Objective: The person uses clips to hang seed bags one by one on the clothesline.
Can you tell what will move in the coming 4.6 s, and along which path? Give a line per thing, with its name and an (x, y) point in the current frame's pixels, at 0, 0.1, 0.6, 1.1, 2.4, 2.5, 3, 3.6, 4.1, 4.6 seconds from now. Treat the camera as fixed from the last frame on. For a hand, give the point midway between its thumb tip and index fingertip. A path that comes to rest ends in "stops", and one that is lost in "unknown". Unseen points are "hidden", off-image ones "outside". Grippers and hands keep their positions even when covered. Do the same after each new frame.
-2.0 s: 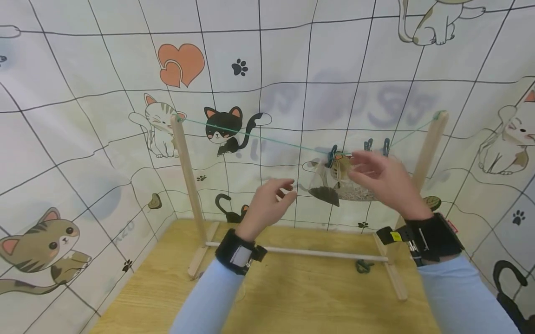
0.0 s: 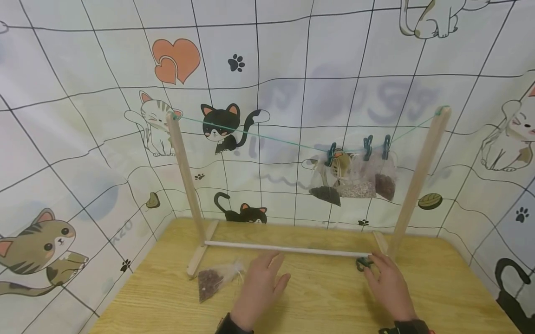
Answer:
dark green plastic clip: (363, 263) (363, 263) (362, 264) (364, 269) (309, 266) (309, 265) (313, 276) (317, 279) stops
mesh bag of reddish-brown seeds: (216, 281) (216, 281) (216, 281) (216, 281) (216, 281) (216, 281) (216, 281) (216, 281) (216, 281) (237, 268)
left hand: (290, 266) (296, 270) (321, 290) (319, 288) (318, 269) (318, 269) (320, 280) (302, 269) (240, 257) (240, 265)
right hand: (371, 261) (371, 264) (368, 269) (370, 278) (316, 275) (317, 274) (324, 271) stops

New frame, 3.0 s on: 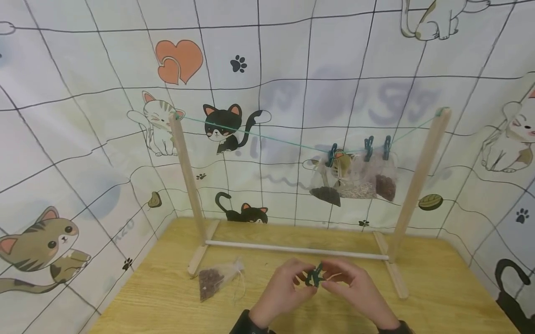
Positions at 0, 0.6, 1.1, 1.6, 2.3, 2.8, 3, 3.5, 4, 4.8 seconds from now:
dark green plastic clip: (313, 276) (318, 278) (319, 280) (321, 280) (324, 278) (321, 249) (319, 229) (306, 170) (298, 139) (284, 148)
mesh bag of reddish-brown seeds: (217, 280) (217, 280) (217, 280) (239, 267) (227, 281) (253, 260) (257, 250) (261, 217) (269, 185) (275, 175)
left hand: (321, 280) (303, 269) (241, 257) (241, 264) (240, 261) (257, 243) (261, 233) (268, 196) (275, 163) (280, 151)
right hand: (324, 270) (324, 272) (326, 273) (327, 273) (329, 271) (332, 245) (331, 226) (318, 167) (308, 135) (290, 141)

